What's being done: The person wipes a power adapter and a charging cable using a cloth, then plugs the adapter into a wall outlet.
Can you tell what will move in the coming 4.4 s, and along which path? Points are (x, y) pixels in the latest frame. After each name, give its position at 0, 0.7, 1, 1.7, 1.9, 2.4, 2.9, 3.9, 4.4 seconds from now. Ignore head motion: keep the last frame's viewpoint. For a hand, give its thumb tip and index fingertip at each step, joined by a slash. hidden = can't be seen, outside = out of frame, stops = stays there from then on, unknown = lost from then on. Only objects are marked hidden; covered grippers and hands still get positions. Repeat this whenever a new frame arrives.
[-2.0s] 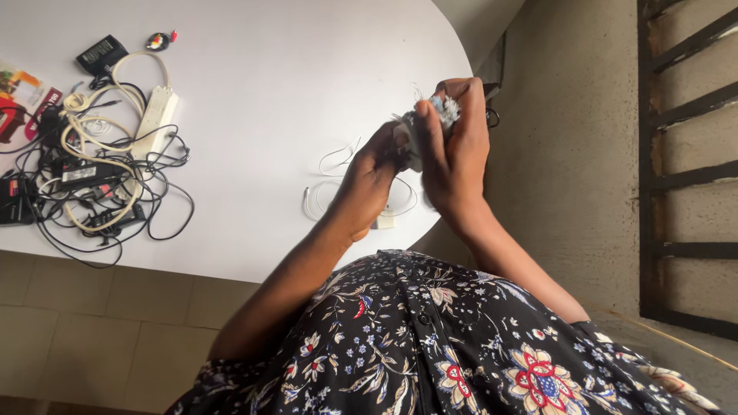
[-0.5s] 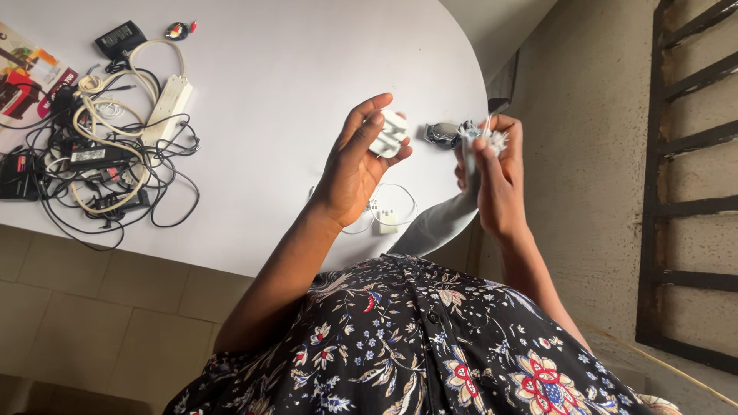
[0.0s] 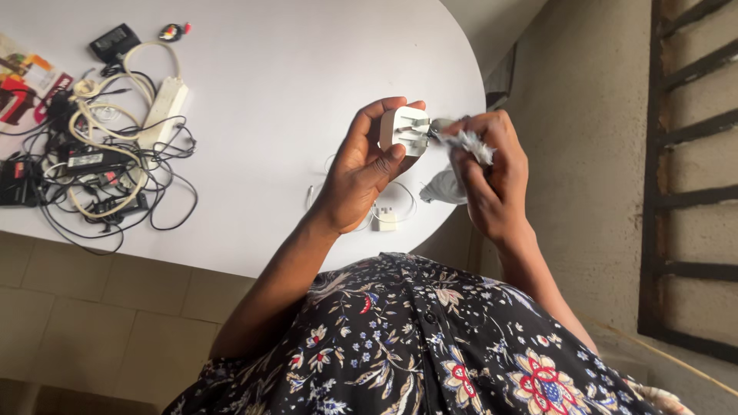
white three-pin power adapter: (404, 130) (408, 150) (404, 150) (390, 145) (389, 146) (412, 160) (413, 172) (406, 169) (402, 167)
frayed grey-blue cloth: (454, 173) (447, 183) (435, 182) (431, 194) (431, 190) (459, 196) (451, 192) (414, 142) (429, 187)
left hand: (401, 145)/(402, 101) (419, 177)/(408, 132) (410, 174)/(398, 127) (411, 172)/(386, 131) (411, 171)/(386, 131) (428, 190)/(418, 141) (427, 199)/(418, 156) (412, 160)/(390, 111) (411, 177)/(391, 111)
right hand: (462, 152)/(459, 142) (443, 173)/(442, 149) (449, 169)/(437, 148) (426, 178)/(415, 161) (417, 179)/(414, 161) (450, 161)/(447, 144) (443, 163)/(451, 142) (389, 148)/(390, 108) (429, 128)/(400, 121)

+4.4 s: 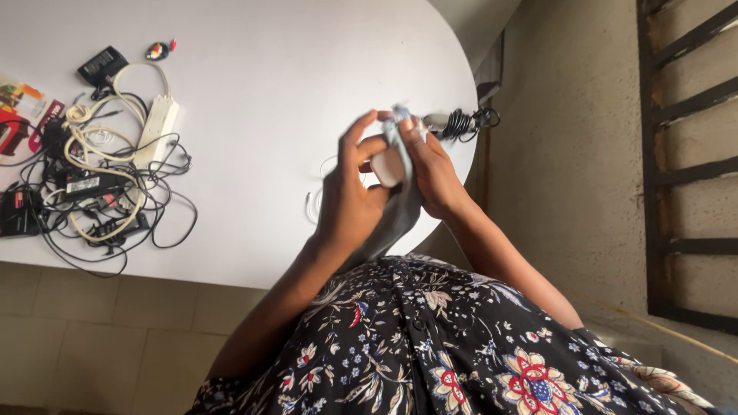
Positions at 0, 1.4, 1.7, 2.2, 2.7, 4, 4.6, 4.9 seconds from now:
white three-pin power adapter: (387, 167) (354, 185) (380, 184) (340, 165) (326, 160) (368, 150) stops
frayed grey-blue cloth: (402, 190) (362, 222) stops
white charging cable: (310, 205) (310, 205) (310, 205) (310, 205) (310, 205) (431, 161) (579, 116) (655, 94)
left hand: (398, 176)/(370, 112) (330, 186)/(353, 186) (362, 187)/(366, 182) (341, 177)/(340, 154) (322, 168)/(329, 149) (363, 200)/(369, 176) (459, 183)/(462, 172) (413, 173)/(411, 170)
right hand: (412, 124)/(383, 120) (368, 177)/(374, 166) (396, 213)/(398, 203) (419, 225)/(413, 219) (413, 218)/(407, 212) (384, 202)/(387, 194) (517, 167)/(522, 167) (650, 220)/(661, 216)

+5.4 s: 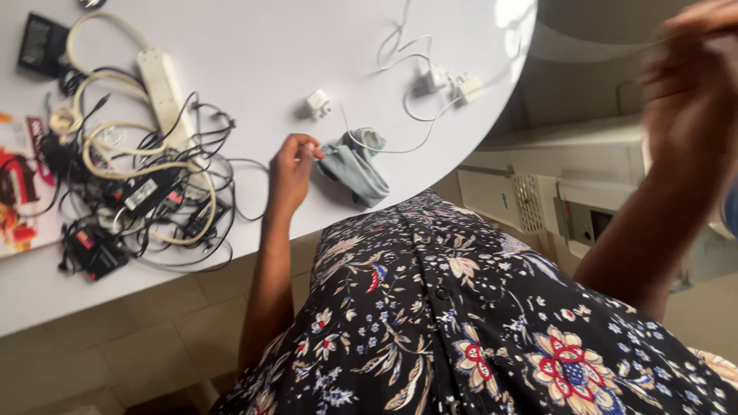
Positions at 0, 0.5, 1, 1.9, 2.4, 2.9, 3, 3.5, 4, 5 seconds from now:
frayed grey-blue cloth: (355, 165) (355, 165) (355, 165) (490, 119) (431, 71) (439, 104) (420, 99) (502, 53) (382, 140) (369, 164)
white charging cable: (484, 88) (357, 144) (262, 169) (362, 152) (366, 109) (323, 137) (325, 132) (348, 147) (260, 214) (344, 148)
left hand: (309, 145)/(314, 146) (338, 135)/(353, 116) (159, 172)/(155, 153) (346, 113)/(355, 109) (437, 129)/(442, 125) (414, 113)/(422, 94) (416, 114)/(429, 97) (376, 100)/(374, 97) (380, 116)/(374, 112) (356, 145)/(352, 143)
right hand: (669, 43)/(662, 38) (366, 129)/(363, 108) (389, 92)/(386, 84) (517, 116)/(490, 87) (450, 48)/(450, 40) (459, 97)/(448, 61) (430, 101)/(424, 66) (530, 1)/outside (410, 90)/(407, 68) (384, 112)/(382, 102)

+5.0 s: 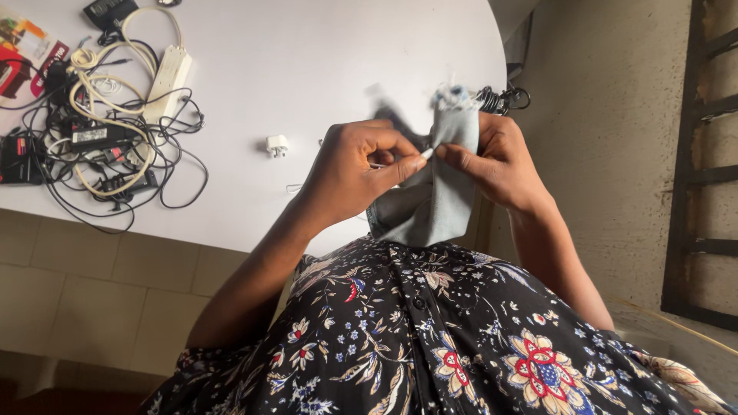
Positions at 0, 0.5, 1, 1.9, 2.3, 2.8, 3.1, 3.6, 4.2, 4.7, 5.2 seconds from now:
frayed grey-blue cloth: (438, 175) (444, 154) (430, 181) (414, 178) (426, 190) (460, 162) (424, 157) (461, 153) (530, 155) (443, 167) (504, 186)
white charging cable: (426, 154) (436, 135) (325, 187) (366, 195) (386, 121) (313, 123) (375, 129) (377, 131) (234, 105) (386, 196) (426, 168)
left hand: (423, 162)/(417, 160) (433, 142)/(426, 141) (424, 126)/(429, 113) (396, 109)/(398, 98) (336, 91)/(342, 88) (4, 83)/(34, 62) (353, 145)/(349, 117) (326, 129)/(333, 135) (140, 108)/(148, 111) (427, 146)/(417, 142) (341, 122)/(343, 118)
right hand: (442, 152)/(441, 145) (452, 127)/(452, 123) (440, 145)/(434, 141) (422, 135)/(409, 139) (437, 155)/(427, 158) (457, 145)/(460, 145) (417, 138)/(426, 133) (458, 148)/(461, 137) (536, 129)/(546, 136) (434, 163)/(428, 136) (509, 156)/(510, 141)

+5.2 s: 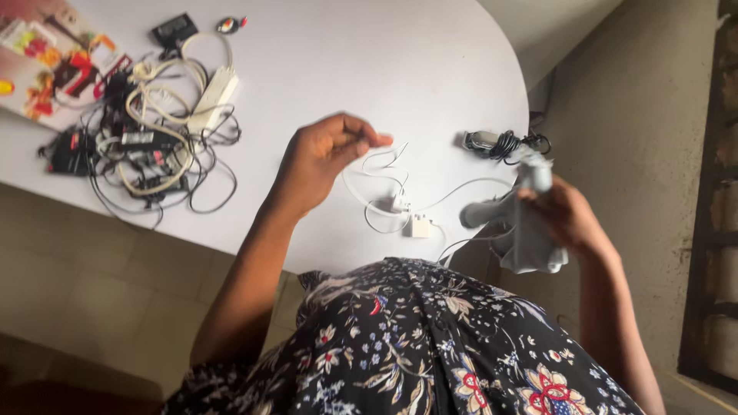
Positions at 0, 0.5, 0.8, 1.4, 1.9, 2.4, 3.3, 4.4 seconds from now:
frayed grey-blue cloth: (519, 219) (589, 162) (459, 179) (454, 205) (472, 169) (502, 162) (496, 174) (453, 200)
white charging cable: (444, 196) (465, 203) (469, 249) (365, 158) (410, 184) (369, 142) (363, 142) (383, 186)
left hand: (370, 147)/(372, 144) (431, 143)/(421, 146) (451, 164)/(448, 169) (222, 109)/(180, 96) (386, 177)/(400, 162) (320, 134)/(327, 139) (319, 134)/(332, 150) (372, 180)/(368, 195)
right hand: (523, 191)/(524, 177) (595, 158)/(599, 119) (449, 179)/(451, 157) (460, 205)/(476, 201) (478, 179)/(493, 164) (512, 164)/(518, 145) (506, 179)/(513, 163) (479, 195)/(472, 172)

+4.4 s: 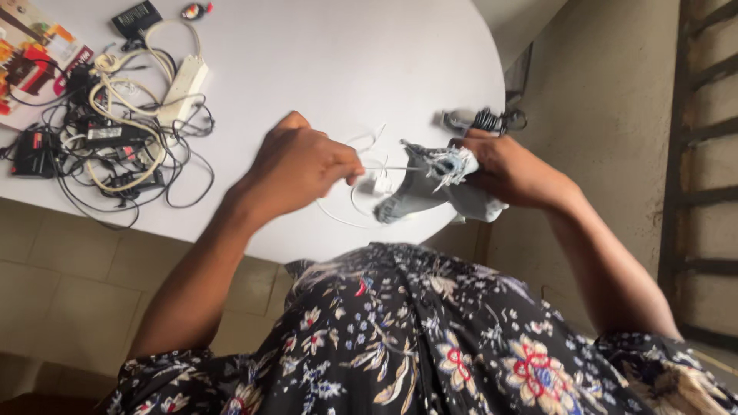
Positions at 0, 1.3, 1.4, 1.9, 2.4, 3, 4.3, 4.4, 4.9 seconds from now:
frayed grey-blue cloth: (438, 182) (479, 179) (499, 181) (466, 218) (442, 213) (531, 207) (503, 221) (494, 220) (459, 207)
white charging cable: (367, 171) (368, 155) (311, 218) (373, 180) (402, 179) (388, 124) (350, 158) (406, 182) (410, 188)
left hand: (355, 165)/(352, 181) (321, 150)/(326, 163) (303, 140)/(315, 150) (465, 182)/(458, 186) (444, 208)/(441, 214) (377, 138)/(387, 148) (266, 116)/(276, 117) (331, 140)/(341, 143) (424, 196)/(410, 196)
right hand: (465, 176)/(456, 153) (496, 180)/(493, 155) (518, 178)/(523, 150) (492, 187)/(475, 179) (465, 167)/(453, 174) (545, 155)/(537, 157) (489, 202)/(497, 194) (482, 208)/(489, 199) (451, 209)/(460, 179)

